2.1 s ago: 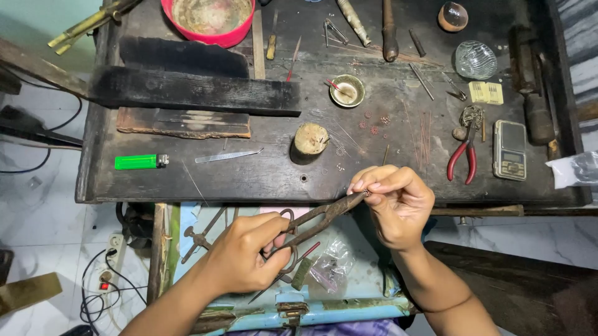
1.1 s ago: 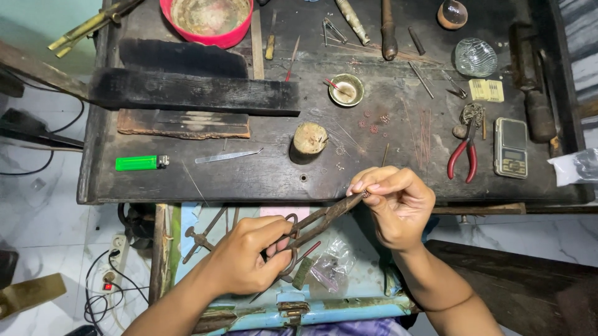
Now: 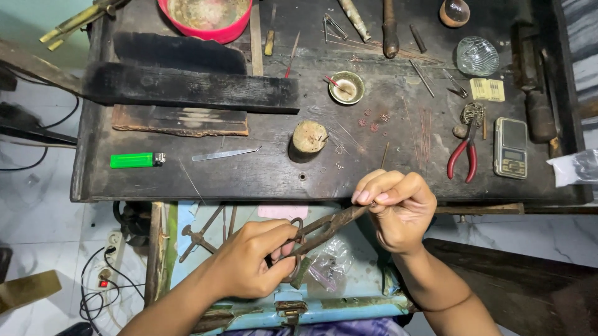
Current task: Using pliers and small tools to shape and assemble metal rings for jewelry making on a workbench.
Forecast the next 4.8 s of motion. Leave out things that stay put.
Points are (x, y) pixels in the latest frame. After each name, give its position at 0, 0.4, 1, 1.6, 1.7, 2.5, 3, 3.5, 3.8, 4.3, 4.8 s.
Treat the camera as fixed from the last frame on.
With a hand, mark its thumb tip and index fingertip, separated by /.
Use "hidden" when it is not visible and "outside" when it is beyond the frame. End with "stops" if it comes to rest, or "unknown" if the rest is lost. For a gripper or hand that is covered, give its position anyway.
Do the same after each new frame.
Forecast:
rusty metal shears: (322, 230) (321, 230) (319, 229) (319, 228) (319, 227) (312, 234) (320, 247) (318, 248) (315, 246) stops
small metal ring ornament: (374, 204) (374, 205) (374, 204) (372, 202) (372, 201) (372, 188) (371, 186) (367, 182) (370, 180) (371, 177) (356, 143)
left hand: (292, 258)/(283, 256) (289, 254)/(279, 255) (288, 253)/(280, 254) (291, 251)/(279, 253) (292, 250)/(284, 249) (295, 263)/(287, 259) (283, 262)/(274, 247) (281, 260)/(270, 249) stops
right hand: (375, 204)/(385, 204) (376, 207)/(386, 207) (376, 206)/(385, 205) (373, 203)/(382, 203) (373, 201)/(383, 202) (376, 193)/(382, 188) (370, 192)/(388, 182) (371, 185)/(378, 171) (379, 181)/(376, 165) (381, 174)/(374, 167) (360, 147)/(356, 139)

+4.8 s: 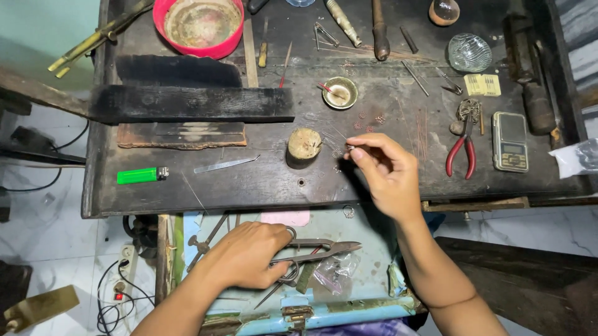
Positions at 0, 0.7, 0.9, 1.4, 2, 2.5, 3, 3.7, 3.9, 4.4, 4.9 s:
rusty metal shears: (311, 250) (298, 234) (297, 230) stops
small metal ring ornament: (350, 147) (361, 185) (366, 185) (362, 159) hidden hidden hidden hidden hidden hidden hidden
left hand: (285, 263)/(273, 258) (284, 249)/(269, 244) (283, 244)/(269, 239) (281, 250)/(274, 230) (271, 246)/(273, 228) (288, 242)/(278, 228) (295, 236)/(282, 230) (289, 234)/(285, 227) (294, 219)/(298, 212) (281, 208)/(285, 206) (253, 188)/(259, 183)
right hand: (354, 151)/(350, 144) (362, 188)/(365, 182) (367, 190)/(370, 181) (366, 164)/(373, 146) (352, 165)/(353, 152) (349, 168)/(347, 157) (340, 154)/(338, 151) (342, 156)/(339, 147) (327, 168)/(324, 163) (302, 215)/(302, 195) (302, 265)/(301, 256)

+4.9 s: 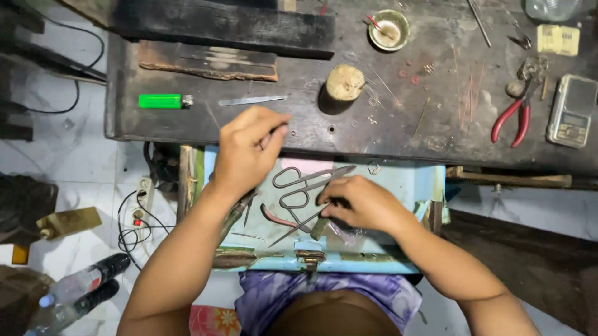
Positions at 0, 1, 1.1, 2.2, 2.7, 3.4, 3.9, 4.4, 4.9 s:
small pliers with worn reddish handles: (285, 217) (321, 186) (326, 182) (349, 113) (296, 139) (225, 174) (240, 198) (249, 171) (224, 102)
left hand: (283, 126)/(289, 120) (335, 214)/(338, 179) (340, 203)/(349, 172) (351, 108)/(363, 115) (360, 114)/(366, 130) (239, 183)/(241, 177) (247, 214)/(238, 203) (261, 183)/(249, 182) (241, 89)/(227, 98)
right hand: (322, 212)/(320, 204) (323, 193)/(319, 191) (340, 179)/(340, 168) (405, 128)/(405, 128) (401, 132)/(402, 123) (445, 142)/(449, 128) (477, 138)/(484, 131) (485, 91)/(493, 81) (342, 62)/(340, 7)

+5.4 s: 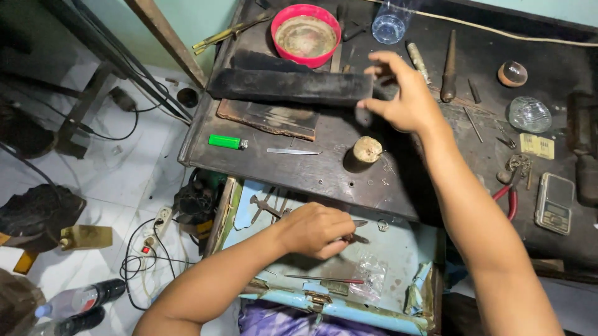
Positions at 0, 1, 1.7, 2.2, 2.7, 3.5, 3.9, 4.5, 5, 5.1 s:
small pliers with worn reddish handles: (348, 239) (336, 223) (329, 196) (340, 215) (341, 211) (283, 163) (323, 212) (325, 247) (313, 244) (313, 244)
long black block: (292, 87) (286, 99) stops
left hand: (348, 239)/(343, 237) (332, 227)/(336, 218) (337, 198)/(337, 192) (344, 223)/(353, 201) (341, 216)/(347, 207) (295, 164)/(294, 152) (327, 212)/(335, 211) (318, 256)/(322, 241) (321, 187)/(322, 177) (321, 187)/(322, 182)
right hand: (364, 106)/(370, 57) (405, 125)/(417, 117) (363, 213)/(364, 201) (360, 216)/(360, 212) (365, 210)/(363, 208) (429, 201)/(417, 206) (439, 189)/(441, 188) (424, 180)/(430, 177) (398, 169)/(402, 166) (404, 167)/(407, 160)

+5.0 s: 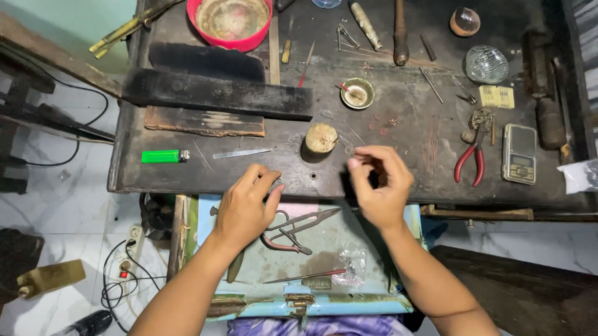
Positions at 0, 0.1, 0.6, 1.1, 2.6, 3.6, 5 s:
left hand: (279, 188)/(279, 176) (279, 187)/(280, 181) (286, 182)/(292, 178) (268, 177)/(271, 171) (294, 172)/(302, 169) (188, 147)/(191, 141) (232, 157)/(231, 149)
right hand: (355, 156)/(358, 152) (362, 152)/(363, 144) (337, 172)/(334, 163) (338, 167)/(337, 162) (340, 194)/(338, 187) (311, 255)/(314, 249) (249, 255)/(240, 244)

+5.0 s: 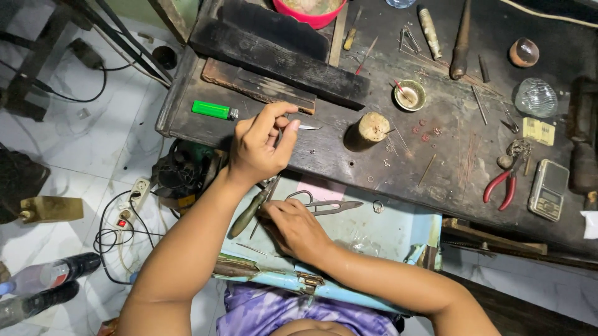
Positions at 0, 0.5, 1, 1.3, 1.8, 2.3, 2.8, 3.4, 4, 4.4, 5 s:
flat metal file: (263, 209) (273, 216) (358, 207) (343, 184) (347, 184) (359, 187) (365, 175) (368, 167) (366, 171) (371, 163) (369, 165)
left hand: (294, 121)/(296, 113) (301, 125)/(305, 117) (346, 224)/(324, 231) (340, 198)/(336, 193) (334, 216)/(339, 196) (342, 216)/(353, 199) (348, 204)/(358, 191) (351, 194)/(360, 184) (349, 201)/(358, 184) (355, 189)/(363, 180) (354, 194)/(359, 185)
right hand: (271, 225)/(265, 211) (271, 230)/(270, 227) (359, 279)/(317, 258) (374, 190)/(378, 178) (373, 182)/(376, 180) (368, 181)/(368, 181) stops

